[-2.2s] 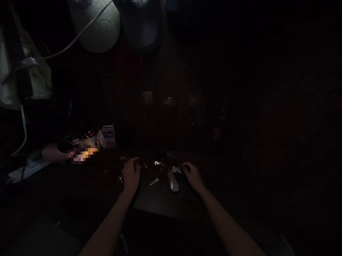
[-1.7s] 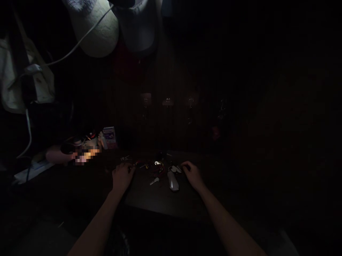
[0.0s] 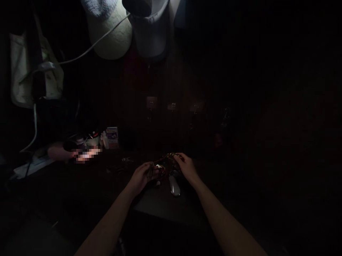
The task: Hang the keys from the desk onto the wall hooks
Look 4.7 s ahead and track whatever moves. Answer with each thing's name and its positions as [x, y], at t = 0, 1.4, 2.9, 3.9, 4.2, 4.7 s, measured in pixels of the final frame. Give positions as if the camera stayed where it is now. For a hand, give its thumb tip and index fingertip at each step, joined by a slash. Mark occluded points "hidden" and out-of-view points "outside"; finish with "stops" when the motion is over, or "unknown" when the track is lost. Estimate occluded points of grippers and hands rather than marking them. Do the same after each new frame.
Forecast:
dark keychain with brass-colored keys: [169, 158] [195, 114] [193, 126] stops
left hand: [151, 165]/[154, 164] [142, 172]/[144, 172] [141, 172]/[144, 172] [142, 172]/[145, 172] [145, 174]/[148, 173] [152, 177]/[155, 173]
right hand: [174, 155]/[173, 156] [199, 109]/[201, 105] [194, 148]/[195, 145] [170, 174]/[166, 170] [168, 178]/[163, 172] [171, 177]/[165, 165]

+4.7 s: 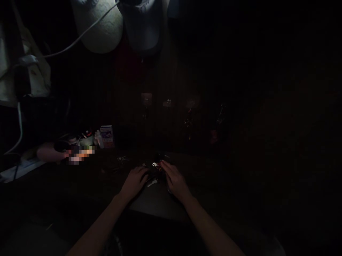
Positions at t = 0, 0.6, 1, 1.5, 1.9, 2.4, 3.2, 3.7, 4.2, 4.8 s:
red carabiner with keys: [158, 169] [154, 172] [152, 172] [154, 171] [157, 169] [164, 163] [189, 123] [191, 114] [190, 117] [188, 117]
left hand: [148, 176]/[151, 171] [149, 168]/[150, 168] [146, 167]/[148, 162] [149, 169]/[149, 162] [149, 172]/[149, 162] [152, 174]/[154, 169] [154, 172]/[154, 170] stops
right hand: [167, 175]/[160, 163] [168, 176]/[159, 164] [168, 176]/[158, 165] [169, 175]/[160, 164] [168, 171]/[162, 164] [166, 159]/[166, 157] [189, 118]/[191, 116] [192, 108]/[194, 106] [190, 109]/[193, 107] [189, 112]/[190, 111]

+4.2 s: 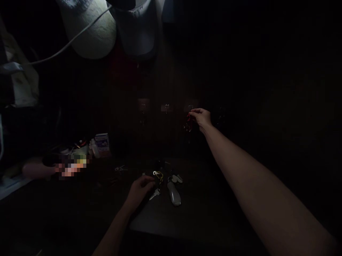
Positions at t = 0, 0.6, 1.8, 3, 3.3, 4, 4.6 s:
left hand: [155, 182]/[155, 182] [155, 183]/[154, 182] [153, 183]/[154, 181] [153, 186]/[157, 184] [151, 183]/[156, 181] [141, 176]/[145, 174] [162, 178]/[162, 177]
right hand: [189, 113]/[191, 112] [188, 117]/[189, 115] [186, 172]/[182, 165] [189, 180]/[184, 179] stops

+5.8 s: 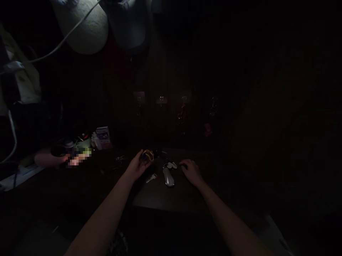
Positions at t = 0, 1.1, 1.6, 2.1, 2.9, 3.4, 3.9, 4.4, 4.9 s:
yellow carabiner keychain: [149, 155] [150, 163] [150, 164] [156, 159] [180, 135] [185, 113] [184, 111] stops
left hand: [143, 151]/[148, 152] [146, 161]/[149, 159] [147, 162]/[149, 159] [150, 164]/[153, 160] [145, 160]/[145, 158] unknown
right hand: [183, 167]/[178, 166] [158, 160]/[155, 161] [153, 164]/[153, 164] [158, 153]/[158, 153] [181, 129]/[180, 128] [185, 107]/[185, 106] [185, 105]/[184, 104] [182, 115]/[184, 107] [180, 134]/[184, 125]

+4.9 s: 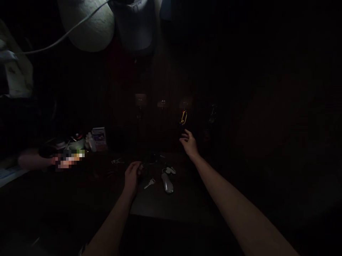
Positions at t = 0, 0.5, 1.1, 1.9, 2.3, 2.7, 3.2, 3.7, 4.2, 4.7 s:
silver key with red clip: [150, 183] [150, 183] hidden hidden hidden [157, 171] [167, 162] [177, 158] [184, 150] [188, 125]
left hand: [140, 163]/[141, 164] [150, 171]/[153, 170] [156, 183]/[160, 183] [154, 171]/[156, 173] [153, 170]/[155, 173] [154, 174]/[156, 172] [153, 172]/[156, 173] stops
right hand: [180, 138]/[184, 130] [179, 164]/[177, 158] [178, 173]/[173, 169] [161, 170]/[157, 169] [158, 169]/[156, 171] [159, 167]/[158, 169] [169, 156]/[169, 156] [185, 155]/[186, 153] [190, 145]/[190, 145] [187, 117]/[189, 118]

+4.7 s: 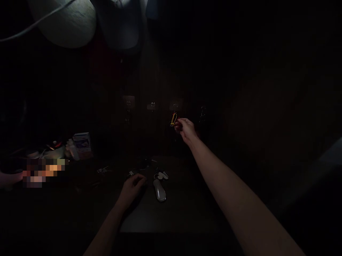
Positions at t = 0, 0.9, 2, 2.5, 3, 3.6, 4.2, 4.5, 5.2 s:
small silver key on dark ring: [131, 174] [131, 174] [131, 174] [131, 174] [134, 173] [137, 173] [132, 177] [134, 177] [140, 177]
left hand: [146, 179]/[146, 181] [145, 178]/[146, 182] [144, 178]/[146, 181] [124, 176]/[125, 167] [134, 177]/[137, 166] [138, 174]/[139, 174] [130, 169]/[130, 171] [133, 171]/[136, 171] [147, 181]/[143, 171]
right hand: [178, 120]/[179, 121] [176, 115]/[177, 115] [178, 164]/[177, 161] [182, 177]/[177, 177] stops

